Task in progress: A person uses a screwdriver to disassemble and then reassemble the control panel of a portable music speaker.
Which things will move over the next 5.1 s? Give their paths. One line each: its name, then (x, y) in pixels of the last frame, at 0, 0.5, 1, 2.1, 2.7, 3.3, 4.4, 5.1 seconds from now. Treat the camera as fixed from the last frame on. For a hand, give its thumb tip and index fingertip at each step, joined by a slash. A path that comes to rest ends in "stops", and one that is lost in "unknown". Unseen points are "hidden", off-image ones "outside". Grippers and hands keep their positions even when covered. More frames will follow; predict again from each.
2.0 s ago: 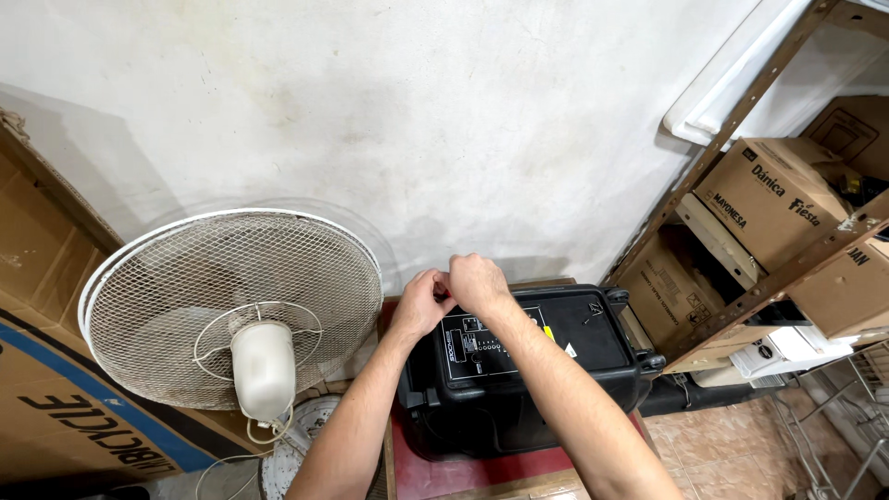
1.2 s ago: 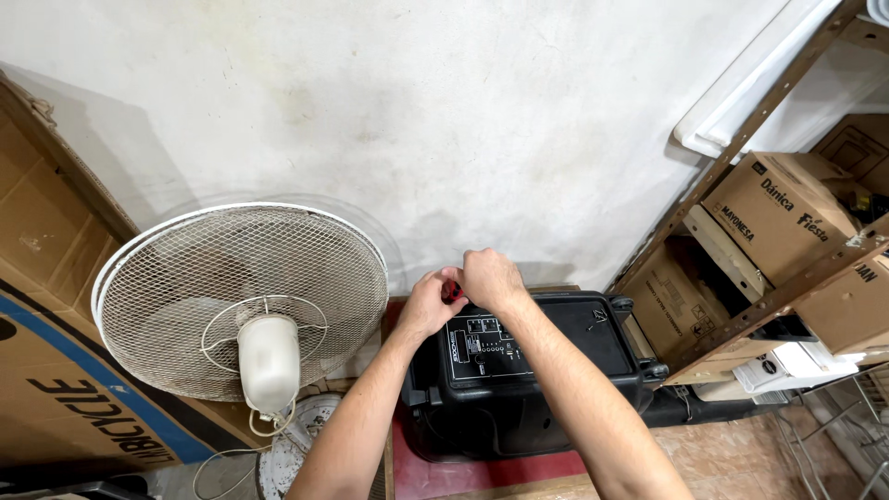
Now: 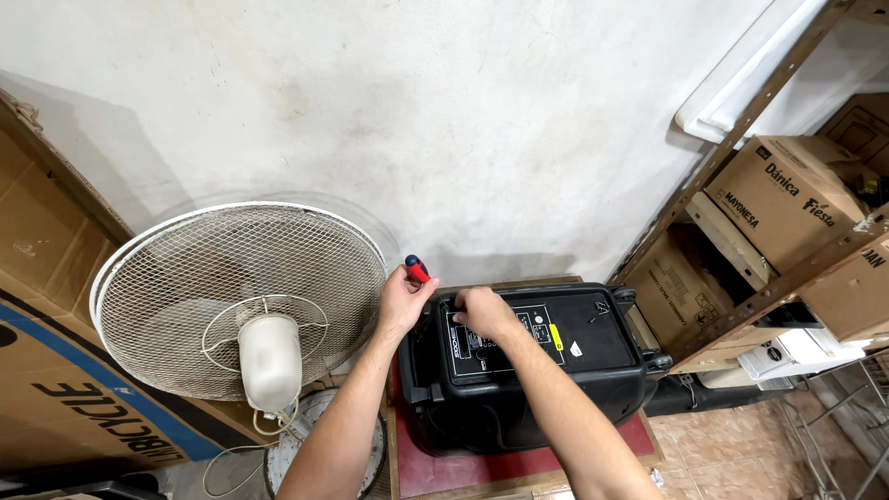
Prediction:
red and blue screwdriver: (418, 272) (401, 269) (472, 315) (480, 321) stops
left hand: (439, 283)/(423, 281) (420, 270)/(410, 270) (485, 315)/(478, 298) (488, 326)/(488, 308) (489, 327)/(488, 309) (487, 323)/(483, 305) (488, 325)/(485, 307) (491, 328)/(490, 311)
right hand: (455, 319)/(457, 307) (450, 310)/(452, 307) (569, 319)/(568, 314) (584, 309)/(615, 294) (595, 322)/(617, 299) (587, 323)/(594, 297) (598, 320)/(596, 307) (593, 328)/(591, 300)

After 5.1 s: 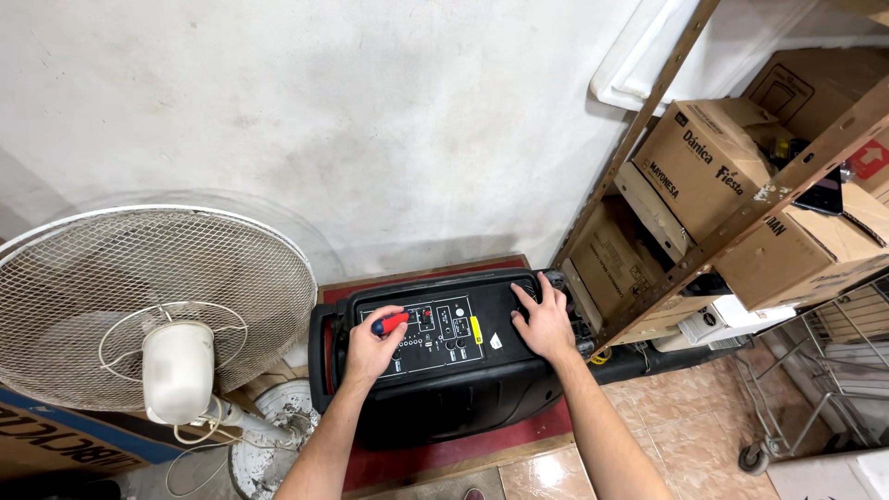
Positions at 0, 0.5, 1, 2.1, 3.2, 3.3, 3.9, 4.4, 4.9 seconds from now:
left hand: (405, 327)/(404, 308) (404, 324)/(402, 306) (404, 324)/(402, 308) (388, 325)/(383, 309) (407, 337)/(408, 317) (407, 339)/(409, 319) (404, 342)/(411, 320) (432, 350)/(410, 322) (434, 352)/(413, 324)
right hand: (516, 317)/(514, 288) (519, 302)/(523, 279) (521, 306)/(522, 287) (456, 335)/(459, 335) (457, 342)/(458, 337) stops

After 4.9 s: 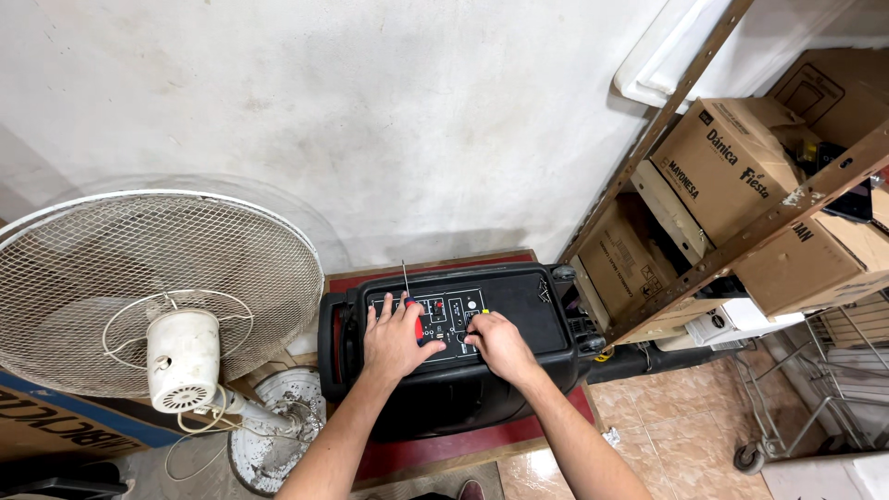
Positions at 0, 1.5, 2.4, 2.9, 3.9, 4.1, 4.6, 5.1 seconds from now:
right hand: (464, 340)/(470, 337) (468, 342)/(470, 334) (467, 326)/(466, 322) (460, 346)/(465, 330) (494, 303)/(499, 294) (522, 292)/(522, 279) (529, 294)/(528, 273) (523, 295)/(522, 289)

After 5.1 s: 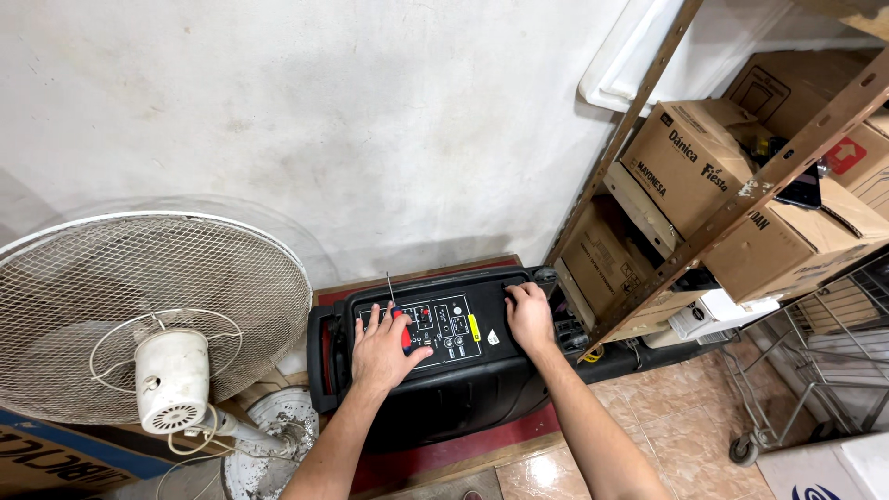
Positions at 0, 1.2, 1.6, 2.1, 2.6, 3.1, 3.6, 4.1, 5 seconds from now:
red and blue screwdriver: (400, 325) hidden (396, 320) (372, 311) (379, 314) stops
right hand: (508, 298)/(506, 292) (496, 304)/(488, 294) (488, 308)/(484, 300) (396, 351)/(403, 345) (384, 355)/(403, 358) (396, 340)/(396, 333) (499, 307)/(503, 301) (508, 292)/(508, 285) (521, 300)/(522, 282)

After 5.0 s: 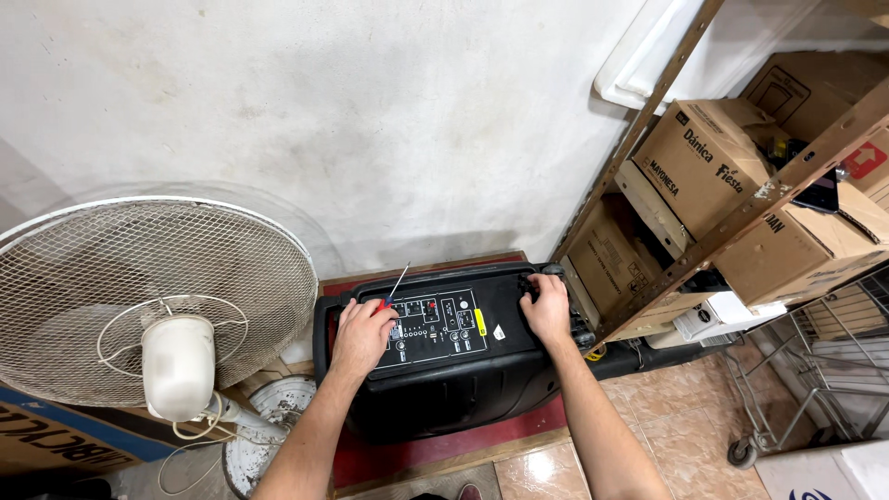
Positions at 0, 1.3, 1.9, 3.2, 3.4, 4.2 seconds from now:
red and blue screwdriver: (385, 306) (507, 311) stops
left hand: (395, 322)/(396, 316) (404, 303)/(408, 299) (401, 326)/(398, 313) (401, 319)/(429, 309) (416, 317)/(429, 310) (391, 317)/(398, 298)
right hand: (529, 296)/(529, 279) (475, 292)/(468, 301) (485, 298)/(485, 306) stops

